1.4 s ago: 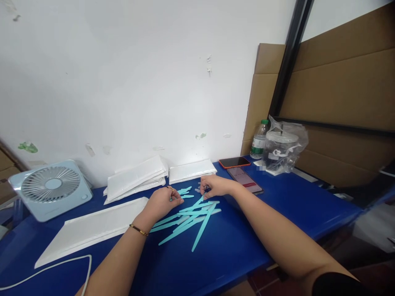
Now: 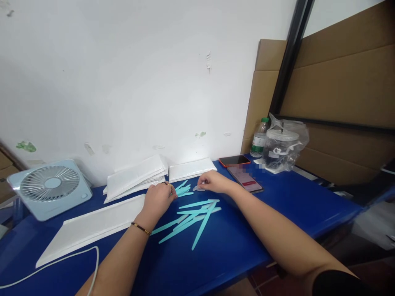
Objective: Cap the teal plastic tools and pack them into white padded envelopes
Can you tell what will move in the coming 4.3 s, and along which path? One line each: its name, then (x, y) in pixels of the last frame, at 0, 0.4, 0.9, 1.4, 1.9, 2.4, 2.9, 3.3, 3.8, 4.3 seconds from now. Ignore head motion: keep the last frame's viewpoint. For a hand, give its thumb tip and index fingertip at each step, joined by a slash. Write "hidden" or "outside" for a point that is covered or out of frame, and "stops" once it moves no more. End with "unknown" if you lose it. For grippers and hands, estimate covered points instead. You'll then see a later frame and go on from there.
teal plastic tool: (199, 204) (200, 202) (181, 196) hidden hidden hidden hidden hidden hidden hidden
teal plastic tool: (199, 211) (199, 211) (199, 211) (199, 206) (189, 192) (175, 197) (176, 197) hidden hidden hidden
teal plastic tool: (167, 224) (167, 224) (167, 224) (167, 224) (167, 224) (167, 224) (167, 224) (186, 196) hidden hidden
teal plastic tool: (192, 216) (192, 216) (192, 216) (192, 216) (192, 216) (192, 216) (192, 216) (192, 216) (190, 215) (188, 194)
left hand: (176, 195)/(174, 197) (188, 205)/(185, 206) (176, 194)/(173, 195) (189, 206)/(183, 209) (180, 194)/(176, 197) (171, 192)/(167, 195) (168, 225)/(165, 224) (180, 199)/(177, 202) (191, 206)/(186, 206) (183, 202)/(179, 200)
right hand: (199, 189)/(198, 190) (210, 192)/(209, 191) (208, 185)/(208, 184) (209, 201)/(207, 198) (203, 194)/(205, 193) (205, 185)/(207, 184) (200, 188)/(201, 188) (194, 194)/(194, 196) (205, 210)/(205, 204) (206, 187)/(206, 185)

